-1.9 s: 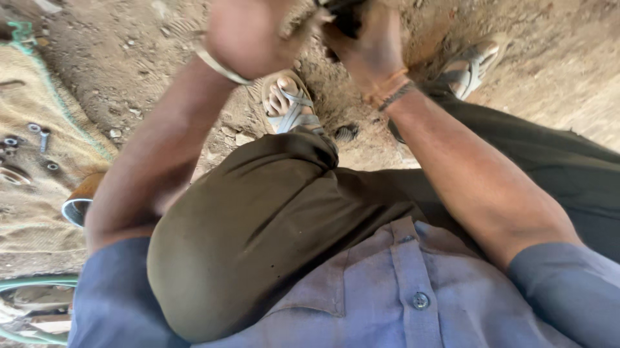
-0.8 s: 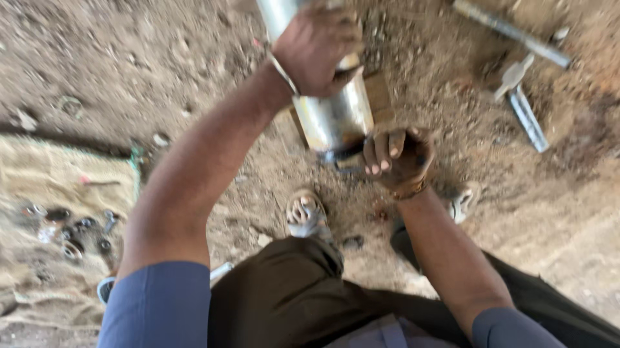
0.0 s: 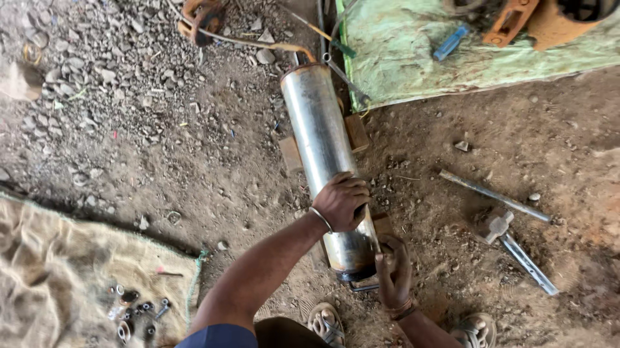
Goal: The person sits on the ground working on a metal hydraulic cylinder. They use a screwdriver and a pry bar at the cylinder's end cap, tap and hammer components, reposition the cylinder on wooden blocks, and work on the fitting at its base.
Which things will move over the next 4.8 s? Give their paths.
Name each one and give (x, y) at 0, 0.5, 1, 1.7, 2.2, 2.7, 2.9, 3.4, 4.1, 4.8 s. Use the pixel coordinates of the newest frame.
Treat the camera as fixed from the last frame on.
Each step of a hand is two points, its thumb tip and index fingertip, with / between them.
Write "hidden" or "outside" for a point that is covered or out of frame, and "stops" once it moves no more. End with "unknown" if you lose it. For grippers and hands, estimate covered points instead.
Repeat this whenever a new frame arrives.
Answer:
blue-handled screwdriver: (450, 43) (450, 43) (450, 43) (450, 43) (450, 43) (451, 62) (426, 91) (229, 81) (195, 100) (246, 116)
left hand: (359, 209)/(363, 200) (358, 216)/(363, 202) (360, 166)/(350, 139) (350, 143)/(338, 125) (370, 130)/(364, 115) (447, 74)/(442, 63) (421, 100)/(415, 93) (226, 95)/(228, 98) (162, 108)/(178, 108) (219, 119)/(234, 117)
right hand: (376, 254)/(379, 240) (361, 268)/(367, 258) (345, 270)/(370, 237) (356, 310)/(363, 314) (343, 293)/(338, 290) (357, 287)/(352, 285) (350, 289)/(346, 288) (365, 292)/(365, 293) (370, 289)/(374, 290) (383, 296)/(390, 299)

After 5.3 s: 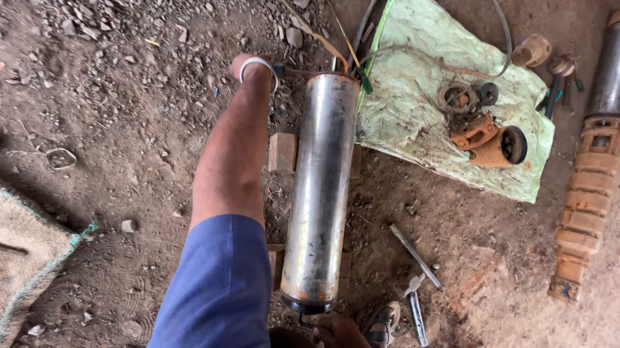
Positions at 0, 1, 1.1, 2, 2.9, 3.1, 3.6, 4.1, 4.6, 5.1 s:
black L-shaped hex key: (307, 324) (303, 324) (304, 324) (299, 327) (306, 324) (316, 326) (301, 319) (309, 323) (310, 323) outside
blue-handled screwdriver: (278, 71) (262, 68) (262, 68) (262, 68) (262, 68) (262, 68) (262, 68) (262, 68) hidden hidden
metal pipe with yellow end: (416, 256) (416, 256) (416, 256) (416, 256) (416, 256) (416, 256) (413, 260) (415, 246) (437, 340) outside
left hand: (264, 53)/(252, 69) (305, 75)/(303, 57) (337, 120)/(344, 91) (340, 202)/(349, 195) (323, 239)/(329, 222) (290, 316)/(295, 310) (290, 335)/(301, 316) (297, 326)/(309, 322) (291, 325)/(308, 320) (303, 306)/(312, 305)
right hand: (316, 330)/(320, 334) (314, 331)/(321, 336) (315, 330)/(322, 335) (314, 342)/(316, 334) (329, 338)/(324, 321) (326, 339)/(322, 317) (397, 246)/(405, 231) (418, 249)/(421, 253) (495, 342)/outside outside

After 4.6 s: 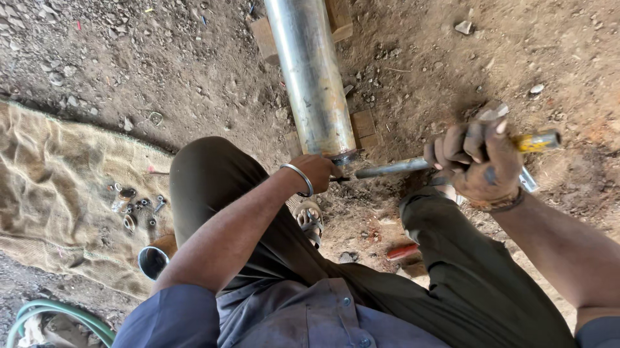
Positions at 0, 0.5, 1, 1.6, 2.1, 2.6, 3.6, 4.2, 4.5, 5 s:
black L-shaped hex key: (340, 179) (325, 179) (317, 178) (313, 172) (285, 176) hidden hidden hidden hidden hidden
metal pipe with yellow end: (457, 156) (412, 178) (401, 180) (329, 216) (245, 232) (234, 204) (223, 175) (214, 175) stops
left hand: (317, 182)/(341, 178) (318, 164)/(333, 162) (345, 118)/(300, 65) (345, 81)/(285, 48) (182, 84)/(192, 66) (77, 212)/(29, 202) (162, 98)/(147, 102) (171, 132)/(158, 132) (224, 105)/(214, 96) (143, 178)/(122, 162)
right hand: (506, 127)/(483, 159) (442, 162)/(438, 185) (417, 182)/(425, 191) (305, 248)/(324, 244) (223, 248)/(225, 221) (247, 199)/(244, 187) (252, 183)/(263, 176) (296, 171)/(296, 163) (314, 179)/(314, 172) (317, 178)/(314, 171)

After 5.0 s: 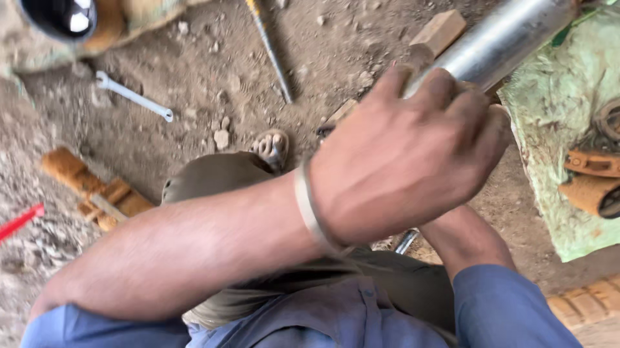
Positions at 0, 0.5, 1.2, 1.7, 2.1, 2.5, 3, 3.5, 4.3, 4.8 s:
black L-shaped hex key: hidden (323, 145) (358, 181) (363, 175) (361, 172) (364, 174) (363, 178) (361, 177) (360, 179) (358, 175)
left hand: (452, 156)/(463, 121) (297, 169)/(298, 167) (355, 165)/(355, 165) (357, 160)/(358, 159) (356, 160)/(357, 156) (355, 162)/(355, 160) stops
right hand: (331, 158)/(332, 149) (321, 131)/(322, 124) (361, 195)/(362, 186) (369, 185)/(370, 183) (363, 183)/(364, 186) (368, 186)/(370, 193) (369, 188)/(371, 199) (366, 186)/(368, 196) (366, 191)/(366, 198) (356, 186)/(363, 187)

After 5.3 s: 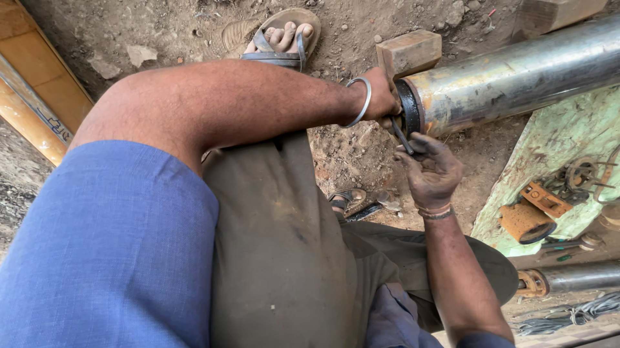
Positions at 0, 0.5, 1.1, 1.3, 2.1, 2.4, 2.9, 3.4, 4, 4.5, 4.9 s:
black L-shaped hex key: (400, 134) (393, 116) (376, 51) (395, 111) (389, 115) (393, 134) (400, 114) (381, 99) (385, 123) (385, 129) (395, 122)
left hand: (399, 110)/(394, 112) (362, 83)/(359, 83) (351, 54)/(352, 47) (352, 56)/(357, 52) (376, 119)/(377, 112) (390, 117)/(384, 114) (391, 108)/(393, 104) (346, 66)/(347, 55) (386, 119)/(381, 114) (394, 113)/(385, 122) (384, 103)/(372, 109)
right hand: (402, 150)/(413, 137) (386, 136)/(392, 122) (366, 68)/(381, 61) (350, 109)/(357, 117) (368, 126)/(363, 123) (393, 157)/(389, 157) (406, 122)/(411, 118) (347, 89)/(360, 63) (368, 152)/(371, 152) (384, 151)/(387, 149) (406, 132)/(408, 138)

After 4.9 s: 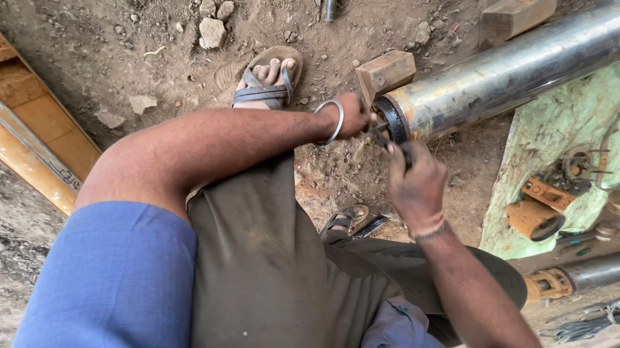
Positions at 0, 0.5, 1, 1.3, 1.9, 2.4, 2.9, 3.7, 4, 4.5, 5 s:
black L-shaped hex key: (382, 137) (378, 127) (379, 145) (381, 143) (360, 81) (363, 116) (375, 126) (374, 154) (379, 155) (354, 116) (356, 133)
left hand: (370, 122)/(359, 128) (318, 74)/(301, 81) (340, 128)/(342, 124) (347, 134)/(358, 128) (319, 92)/(320, 85) (327, 86)/(323, 83) (355, 122)/(354, 109) (363, 133)/(361, 150) (365, 133)/(353, 147) (349, 106)/(335, 120) (354, 149)/(344, 146)
right hand: (392, 146)/(396, 152) (339, 123)/(345, 120) (383, 178)/(383, 171) (398, 183)/(390, 179) (348, 99)/(358, 82) (312, 144)/(334, 118) (366, 199)/(369, 181) (380, 188)/(382, 172) (382, 174)/(370, 174) (373, 184)/(370, 174) (366, 200)/(370, 182)

